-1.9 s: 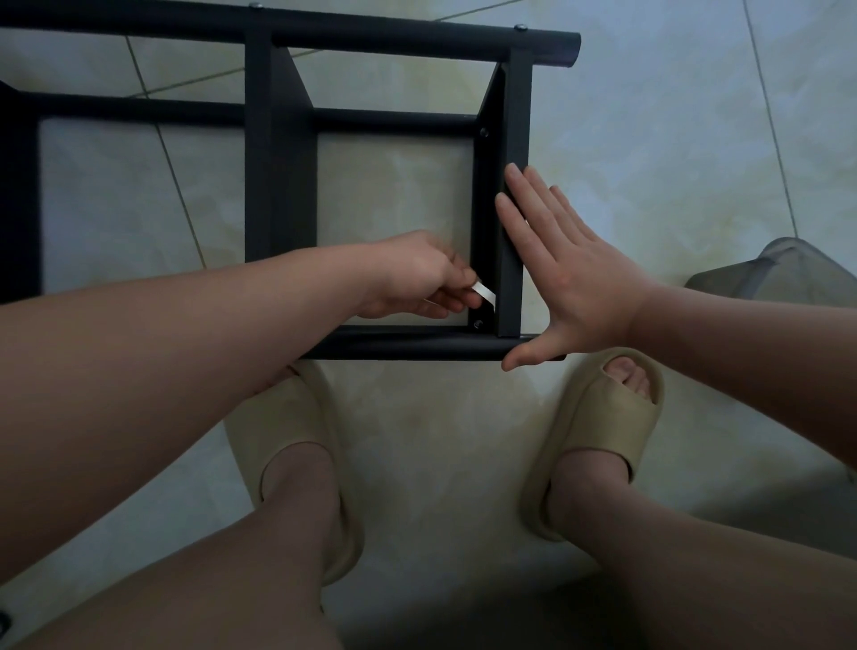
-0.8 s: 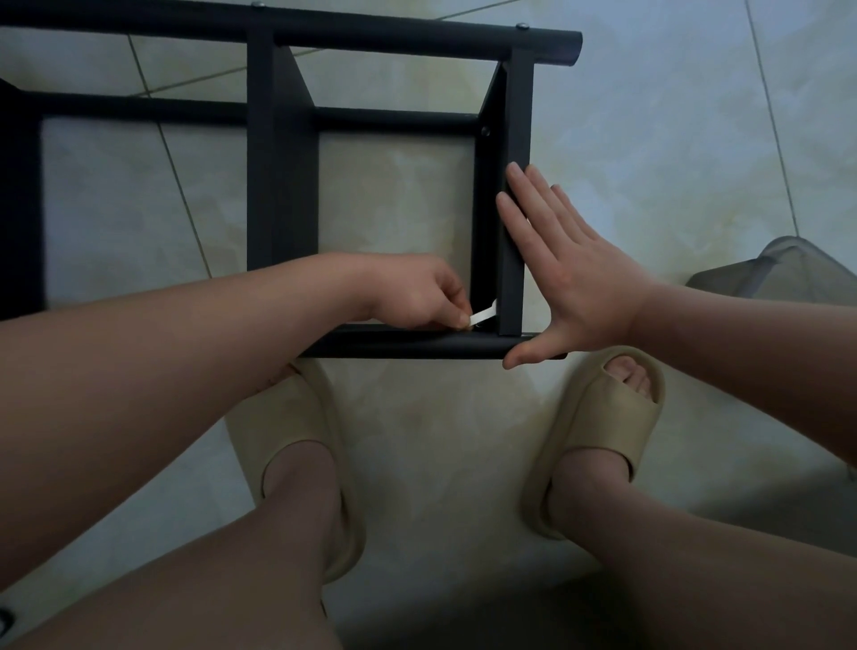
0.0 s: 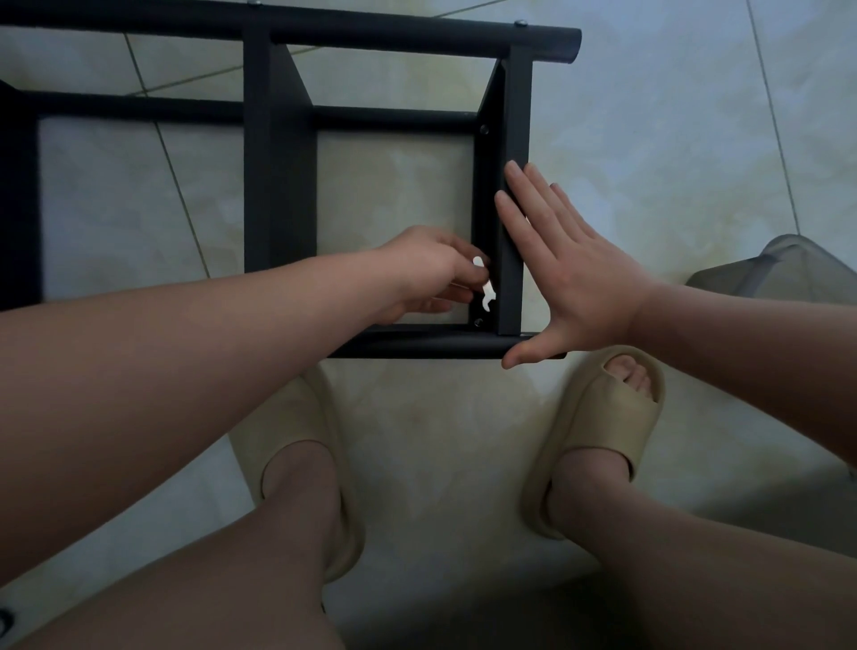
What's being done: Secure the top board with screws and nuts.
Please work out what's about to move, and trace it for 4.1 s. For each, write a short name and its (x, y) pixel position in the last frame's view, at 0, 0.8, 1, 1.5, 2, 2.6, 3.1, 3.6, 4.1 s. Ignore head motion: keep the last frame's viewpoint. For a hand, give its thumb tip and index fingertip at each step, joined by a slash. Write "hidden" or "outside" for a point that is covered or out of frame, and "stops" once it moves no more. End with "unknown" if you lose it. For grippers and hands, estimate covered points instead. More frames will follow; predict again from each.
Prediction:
black three-tier shelf rack: (280, 186) (280, 186) (280, 186) (278, 187) (279, 186) (279, 186) (278, 186) (271, 208) (271, 218)
small silver wrench: (486, 285) (490, 280) (490, 280) (485, 285) (478, 294) (476, 307) (457, 297) (456, 12) outside
left hand: (485, 275)/(489, 265) (486, 261)/(490, 267) (487, 261)/(491, 267) (474, 271)/(481, 279) (463, 283)/(467, 293) (460, 309)/(466, 321) (439, 302)/(442, 314) outside/(425, 14) outside
right hand: (491, 350)/(502, 189) (490, 349)/(501, 190) (490, 349)/(503, 190) (488, 349)/(502, 190) (487, 350)/(501, 192) (488, 350)/(501, 193) (496, 352)/(500, 192) (530, 93)/outside (515, 112)/(534, 34)

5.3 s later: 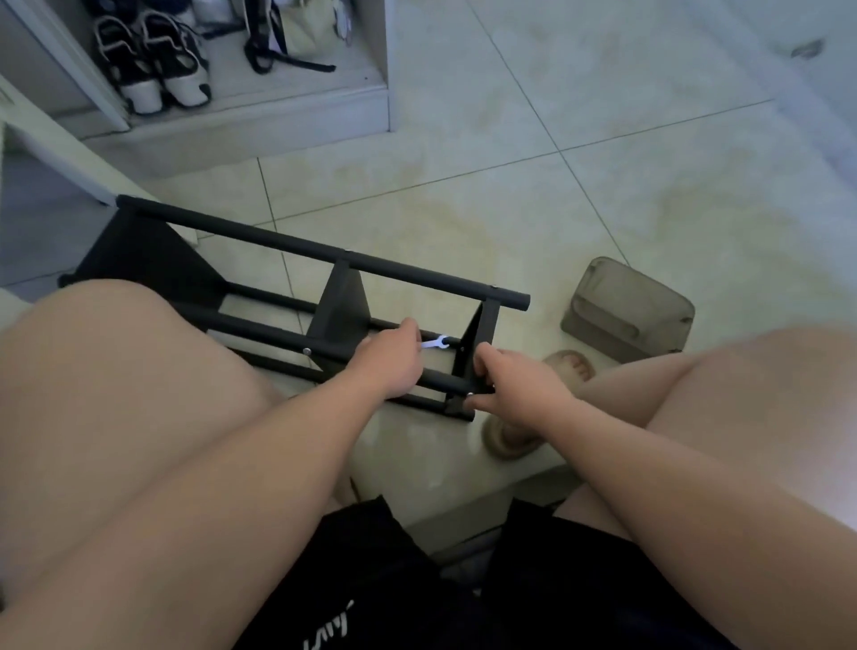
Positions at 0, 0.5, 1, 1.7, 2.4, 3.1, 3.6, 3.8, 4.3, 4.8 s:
small silver wrench: (433, 344) (441, 369) (464, 363) (469, 354) (467, 360) (463, 366) (457, 371) (453, 372) (451, 378) (450, 386)
left hand: (412, 344)/(412, 347) (419, 363)/(421, 374) (453, 358)/(462, 364) (469, 341)/(472, 347) (463, 348)/(465, 355) (463, 352)/(464, 363) (453, 358)/(454, 365) (447, 361)/(449, 369) (443, 369)/(443, 377) (439, 383)/(439, 387)
right hand: (465, 401)/(485, 373) (457, 425)/(497, 309) (453, 421)/(494, 307) (449, 418)/(492, 305) stops

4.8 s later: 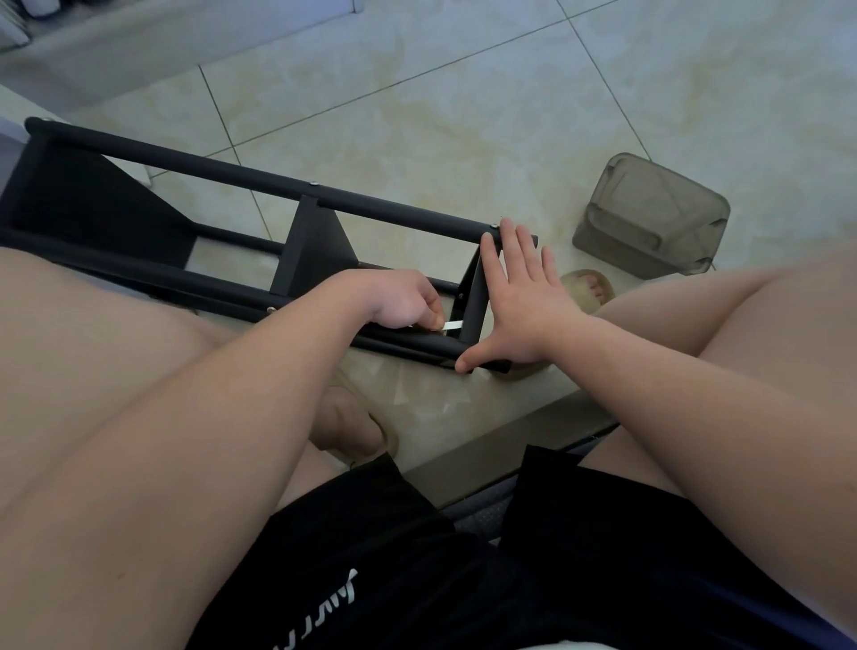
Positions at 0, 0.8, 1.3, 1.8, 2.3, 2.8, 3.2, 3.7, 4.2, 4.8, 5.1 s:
black three-tier shelf rack: (307, 248) (307, 249) (309, 248) (308, 248) (308, 247) (307, 247) (307, 248) (306, 247) (305, 246) (292, 241) (318, 204)
small silver wrench: (451, 326) (462, 291) (467, 284) (461, 298) (463, 300) (458, 304) (453, 305) (449, 315) (441, 307) (418, 166) (411, 121)
left hand: (439, 323)/(439, 329) (461, 279)/(457, 281) (465, 269)/(463, 272) (459, 281)/(460, 288) (461, 286)/(463, 295) (452, 287)/(459, 296) (444, 291)/(451, 301) (436, 308)/(442, 318) (417, 299)/(421, 311) (394, 160)/(397, 163) (384, 123)/(390, 125)
right hand: (447, 365)/(488, 228) (447, 365)/(489, 227) (447, 363)/(489, 226) (447, 363)/(489, 226) (447, 362)/(489, 226) (448, 362)/(489, 226) (448, 364)/(489, 226) (449, 362)/(489, 226) (450, 355)/(489, 224) (492, 229)/(503, 193) (492, 180)/(504, 153)

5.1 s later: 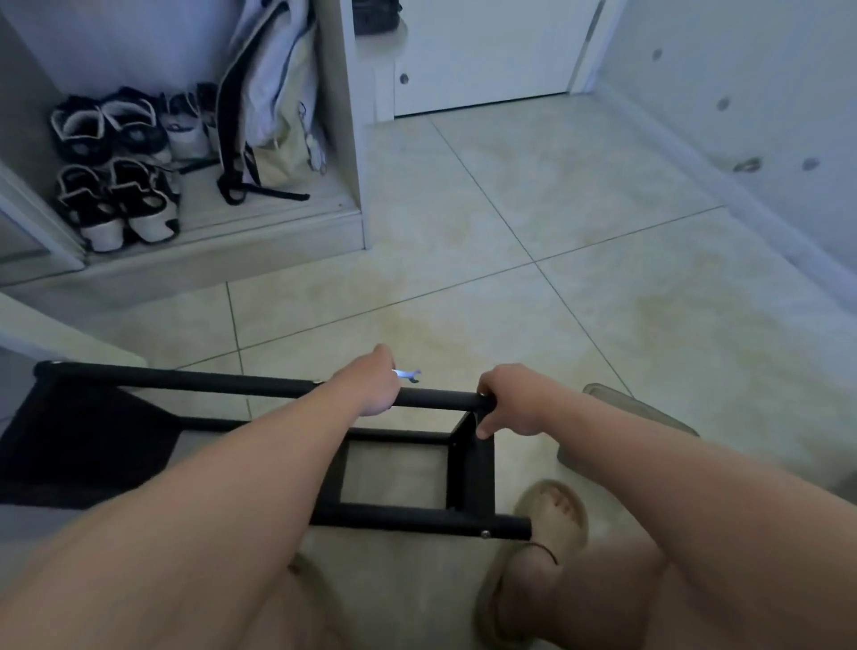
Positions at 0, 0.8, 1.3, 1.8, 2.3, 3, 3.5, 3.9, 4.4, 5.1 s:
black three-tier shelf rack: (308, 452) (320, 395) (324, 407) (328, 405) (330, 379) stops
small silver wrench: (404, 374) (399, 416) (405, 450) (426, 416) (434, 426) (440, 410) (439, 414) (440, 412) (440, 418) (436, 426)
left hand: (381, 376)/(386, 375) (383, 412)/(385, 416) (390, 449)/(389, 447) (414, 407)/(417, 412) (428, 427)/(429, 428) (437, 402)/(438, 405) (435, 402)/(436, 405) (438, 403)/(440, 409) (440, 410)/(439, 416) (430, 419)/(431, 424)
right hand: (479, 433)/(489, 404) (474, 438)/(472, 418) (466, 479)/(466, 450) (457, 476)/(451, 386) (449, 456)/(437, 375) stops

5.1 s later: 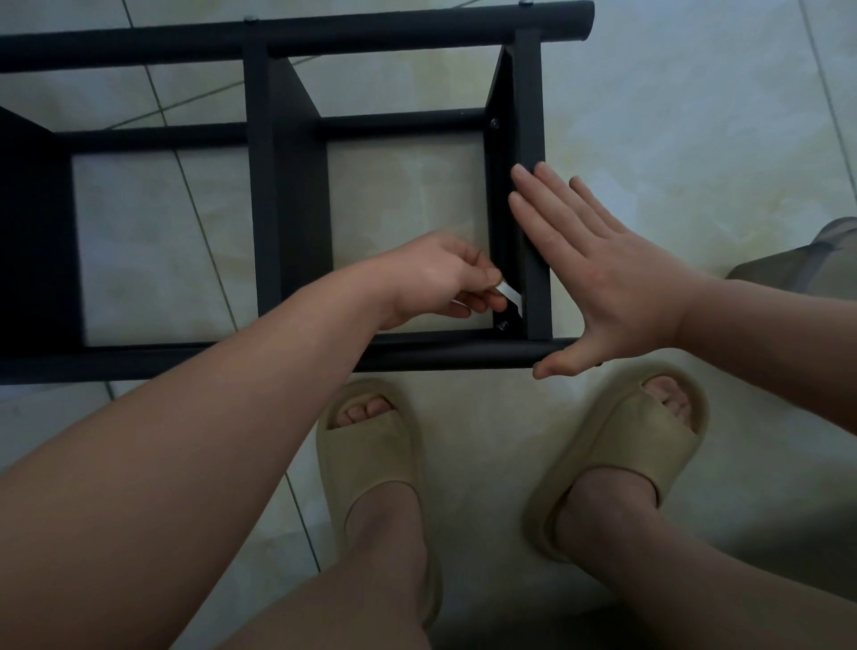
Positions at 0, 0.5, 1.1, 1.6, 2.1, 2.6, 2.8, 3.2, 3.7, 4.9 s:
small silver wrench: (508, 291) (503, 306) (496, 312) (513, 279) (514, 270) (514, 261) (515, 268) (514, 280) (509, 291) (487, 302)
left hand: (496, 276)/(498, 287) (482, 301)/(488, 313) (478, 308)/(484, 316) (510, 269)/(513, 275) (519, 258)/(518, 263) (508, 244)/(512, 254) (511, 248)/(512, 259) (516, 261)/(516, 274) (494, 279)/(499, 289) (470, 299)/(471, 317)

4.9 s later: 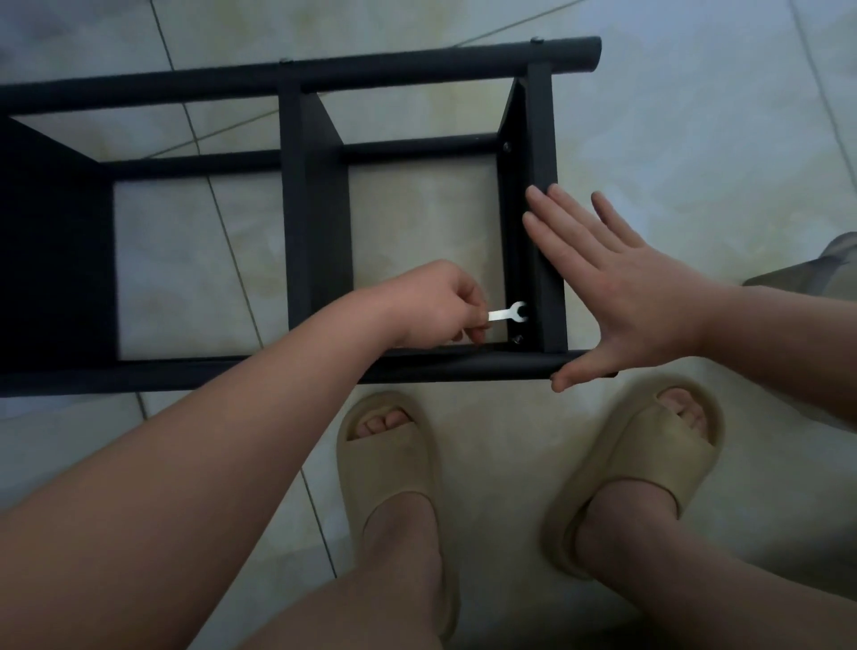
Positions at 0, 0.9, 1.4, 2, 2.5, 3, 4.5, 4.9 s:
black three-tier shelf rack: (317, 225) (296, 230) (449, 191) (546, 196) (525, 183) (527, 180) (523, 176) (521, 175)
small silver wrench: (503, 315) (348, 257) (518, 218) (509, 170) (495, 256) (522, 271) (519, 253) (515, 261)
left hand: (487, 312)/(488, 329) (328, 255)/(333, 272) (490, 220)/(491, 239) (478, 181)/(493, 199) (474, 262)/(485, 265) (522, 257)/(521, 261) (514, 237)/(518, 246) (512, 244)/(514, 254)
right hand: (542, 376)/(529, 214) (417, 373)/(423, 349) (578, 337)/(566, 316) (556, 363)/(585, 200) (526, 347)/(547, 197) (526, 343)/(539, 205) (520, 337)/(532, 205) (520, 336)/(532, 204)

